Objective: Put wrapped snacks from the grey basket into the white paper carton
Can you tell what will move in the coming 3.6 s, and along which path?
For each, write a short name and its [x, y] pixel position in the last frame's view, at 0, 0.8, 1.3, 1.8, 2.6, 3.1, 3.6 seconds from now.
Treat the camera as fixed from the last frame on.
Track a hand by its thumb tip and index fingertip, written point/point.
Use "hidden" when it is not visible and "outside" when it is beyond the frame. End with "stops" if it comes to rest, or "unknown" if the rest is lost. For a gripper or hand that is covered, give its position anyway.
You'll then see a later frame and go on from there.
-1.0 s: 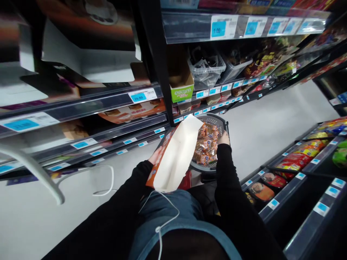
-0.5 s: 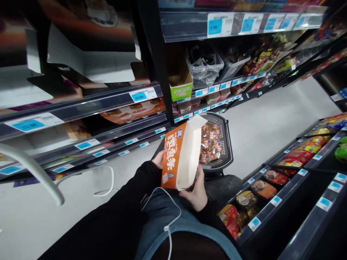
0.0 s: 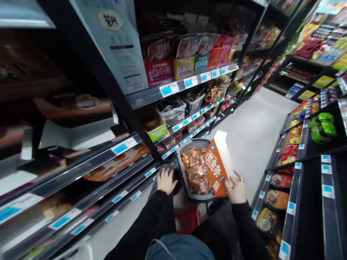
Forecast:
orange and white paper carton: [218, 166] [208, 119] [204, 122] [205, 122] stops
left hand: [176, 180]/[173, 170] [169, 172]/[162, 166] [170, 175]/[162, 170] [167, 174]/[160, 169] stops
right hand: [225, 179]/[225, 182] [207, 119]/[208, 120] [202, 117]/[203, 116] unknown

